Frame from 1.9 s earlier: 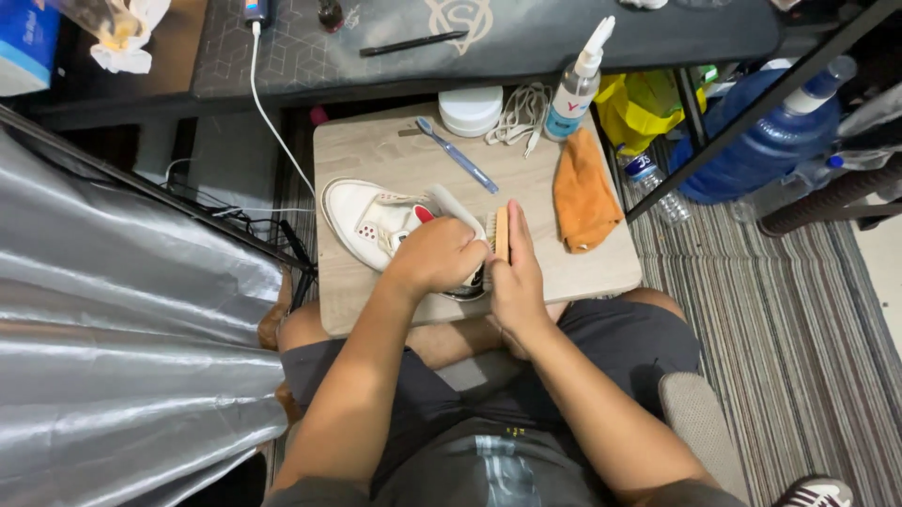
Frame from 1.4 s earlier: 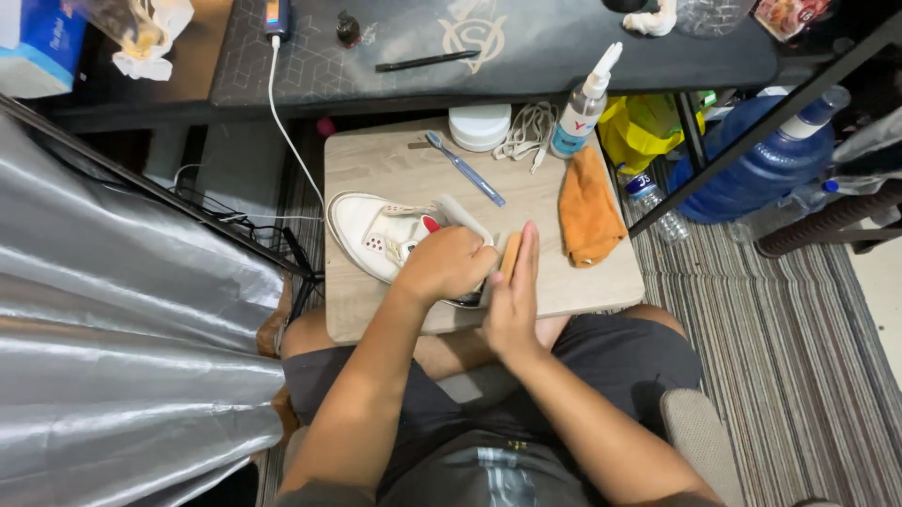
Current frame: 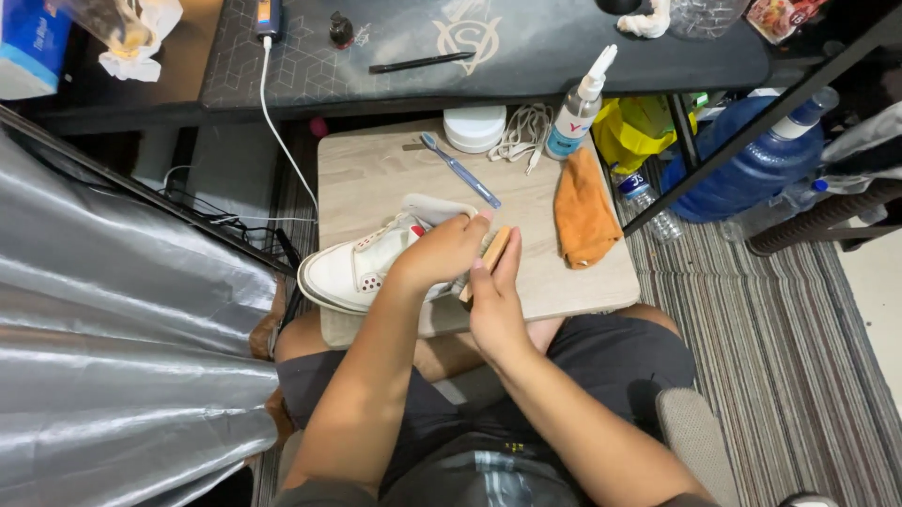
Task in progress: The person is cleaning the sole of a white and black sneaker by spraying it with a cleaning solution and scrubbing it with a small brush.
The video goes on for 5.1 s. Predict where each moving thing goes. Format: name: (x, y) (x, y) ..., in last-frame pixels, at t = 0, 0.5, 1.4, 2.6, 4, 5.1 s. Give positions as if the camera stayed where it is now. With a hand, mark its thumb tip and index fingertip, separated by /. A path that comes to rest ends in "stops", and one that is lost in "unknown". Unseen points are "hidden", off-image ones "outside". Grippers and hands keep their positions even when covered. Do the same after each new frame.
white and black sneaker: (386, 259) (384, 265) (383, 268) (380, 261) (383, 263) (409, 250)
wooden scrub brush: (488, 259) (499, 217) (496, 216) (487, 235) (482, 246) (515, 270)
left hand: (490, 217)/(485, 239) (495, 197)/(480, 229) (488, 185)/(474, 228) (483, 191)/(481, 239) (476, 192)/(479, 240) (511, 257)/(489, 275)
right hand: (478, 269)/(519, 230) (493, 227)/(521, 190) (490, 227)/(513, 193) (477, 249)/(506, 214) (468, 270)/(504, 216) (497, 302)/(540, 229)

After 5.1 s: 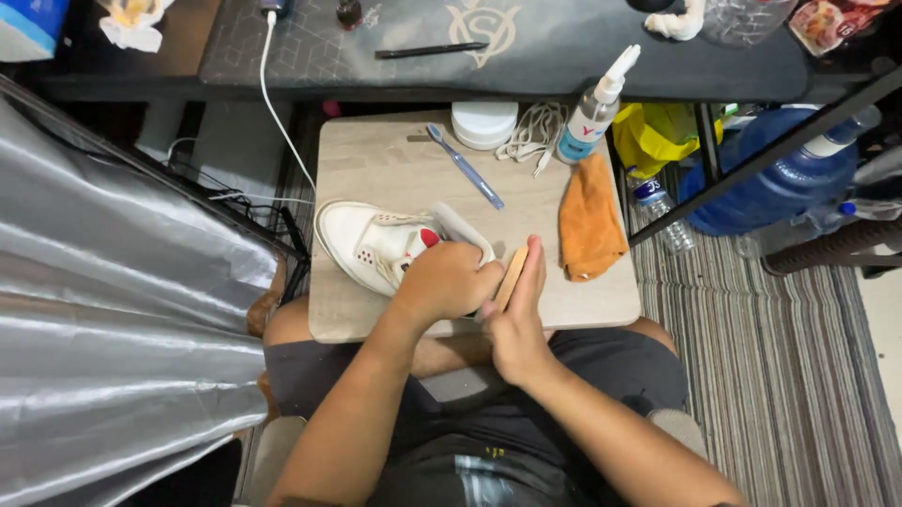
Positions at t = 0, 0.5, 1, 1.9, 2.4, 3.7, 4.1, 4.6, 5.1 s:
wooden scrub brush: (509, 279) (504, 307) (485, 316) (475, 319) (473, 324) (517, 274) (509, 284) (487, 311) (499, 296)
right hand: (487, 311)/(539, 239) (484, 362)/(532, 248) (447, 364)/(524, 267) (434, 368)/(516, 270) (433, 375)/(510, 278) (475, 314)/(547, 235) (465, 327)/(547, 239) (460, 348)/(526, 260) (482, 300)/(531, 248)

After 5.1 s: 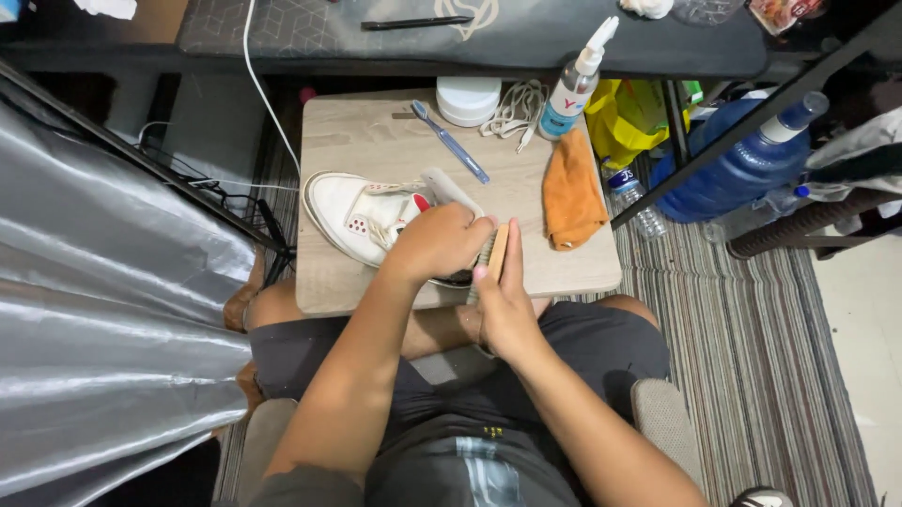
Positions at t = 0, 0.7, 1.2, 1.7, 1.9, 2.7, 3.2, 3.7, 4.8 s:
white and black sneaker: (396, 223) (390, 223) (396, 225) (395, 225) (392, 222) (393, 225) (389, 227) (386, 227) (376, 246)
wooden scrub brush: (492, 258) (502, 281) (504, 293) (496, 277) (494, 269) (498, 257) (492, 246) (493, 235) (482, 231)
left hand: (496, 227)/(472, 248) (489, 234)/(467, 250) (476, 267)/(460, 280) (470, 279)/(443, 286) (473, 274)/(447, 283) (479, 245)/(463, 257) (480, 229)/(465, 244) (481, 226)/(470, 240) (467, 188)/(462, 214)
right hand: (477, 260)/(521, 213) (498, 307)/(516, 250) (493, 310)/(522, 270) (494, 283)/(511, 256) (490, 277)/(509, 251) (496, 252)/(510, 239) (493, 238)/(502, 224) (493, 227)/(498, 215) (487, 225)/(494, 212)

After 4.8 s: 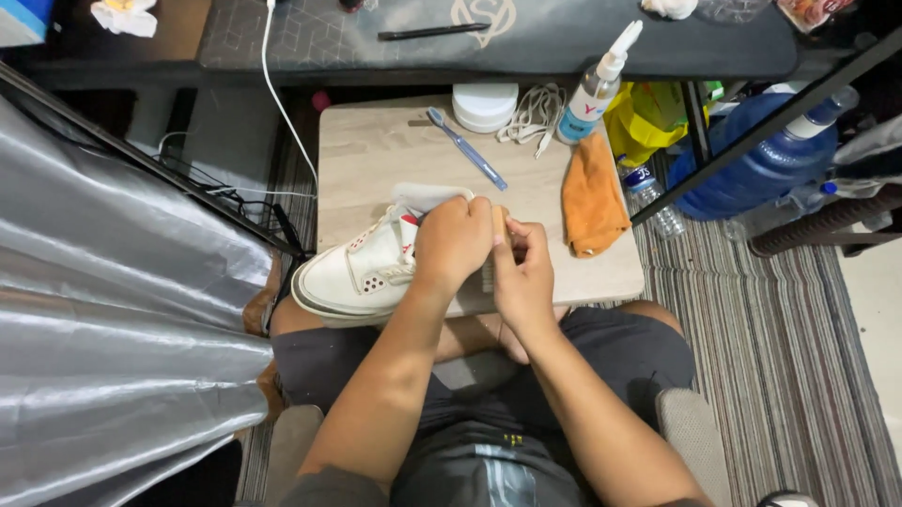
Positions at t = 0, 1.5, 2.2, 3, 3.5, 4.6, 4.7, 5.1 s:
white and black sneaker: (390, 259) (388, 260) (386, 257) (392, 248) (424, 245) (443, 269) (441, 269) (434, 266)
wooden scrub brush: (496, 241) (502, 237) (485, 246) (505, 255) (544, 278) (481, 343) (486, 355) (475, 355)
left hand: (482, 200)/(476, 225) (477, 195)/(476, 218) (481, 196)/(478, 219) (503, 230)/(475, 249) (461, 250)/(454, 265) (444, 296)/(456, 284) (436, 294)/(447, 267) (405, 285)/(430, 263)
right hand: (501, 235)/(508, 221) (496, 243)/(505, 225) (488, 245)/(503, 223) (502, 263)/(523, 238) (556, 280)/(567, 249) (485, 366)/(485, 322) (488, 373)/(485, 337) (485, 374)/(473, 339)

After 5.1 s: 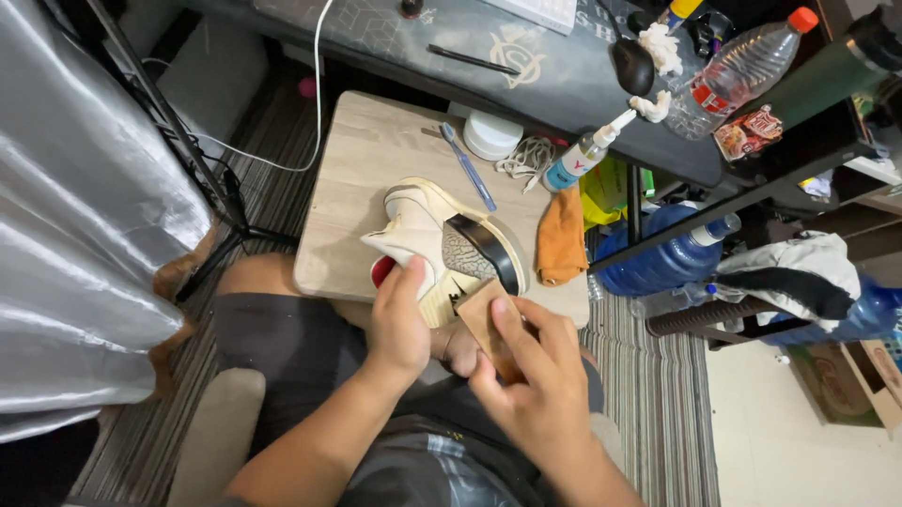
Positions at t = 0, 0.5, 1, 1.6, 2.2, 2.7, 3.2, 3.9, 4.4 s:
white and black sneaker: (443, 251) (451, 255) (450, 245) (451, 238) (431, 229) (435, 241) (466, 264) (450, 239) (469, 241)
wooden scrub brush: (489, 324) (491, 333) (478, 302) (495, 289) (480, 270) (484, 261) (530, 263) (506, 241) (457, 287)
left hand: (414, 260)/(436, 248) (414, 257)/(439, 271) (411, 240)/(438, 241) (421, 232)/(448, 230) (382, 200)/(408, 195) (402, 212)/(421, 211) (458, 241)/(499, 225) (440, 235)/(481, 216) (424, 247)/(484, 241)
right hand: (485, 346)/(500, 305) (483, 351)/(507, 314) (470, 327)/(494, 288) (488, 308)/(504, 268) (485, 296)/(480, 235) (473, 285)/(501, 236) (501, 291)/(561, 235) (484, 258)/(518, 208) (462, 314)/(471, 268)

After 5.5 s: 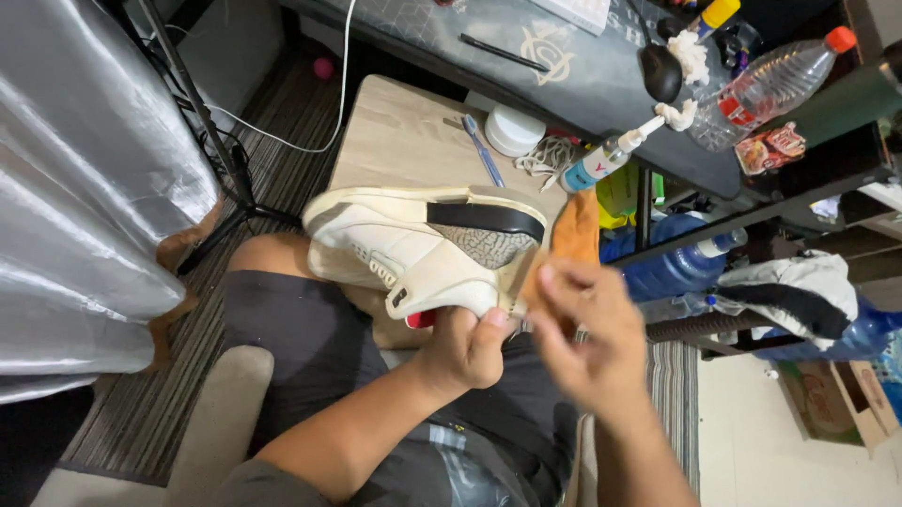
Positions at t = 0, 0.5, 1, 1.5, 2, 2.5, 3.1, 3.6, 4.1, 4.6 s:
white and black sneaker: (430, 251) (415, 258) (410, 258) (404, 247) (412, 243) (412, 237) (426, 226) (431, 228) stops
wooden scrub brush: (528, 282) (525, 292) (526, 259) (524, 249) (535, 250) (542, 258) (542, 248) stops
spray bottle with blue label: (602, 161) (602, 161) (602, 161) (602, 161) (602, 161) (602, 161) (602, 161) (602, 161) (618, 164) (600, 319)
left hand: (524, 298)/(521, 301) (514, 304)/(512, 310) (494, 298)/(490, 312) (496, 297)/(498, 302) (498, 295)/(488, 298) (474, 284)/(468, 288) (498, 267)/(482, 259) (493, 277)/(478, 271) (476, 253)/(479, 264) (473, 254)/(481, 265)
right hand: (533, 311)/(541, 273) (516, 323)/(515, 289) (534, 286)/(530, 263) (514, 289)/(517, 260) (522, 286)/(521, 261) (520, 289)/(524, 260) (529, 261)/(548, 252) (592, 164)/(653, 156) (614, 167)/(640, 157) (591, 344)/(580, 251)

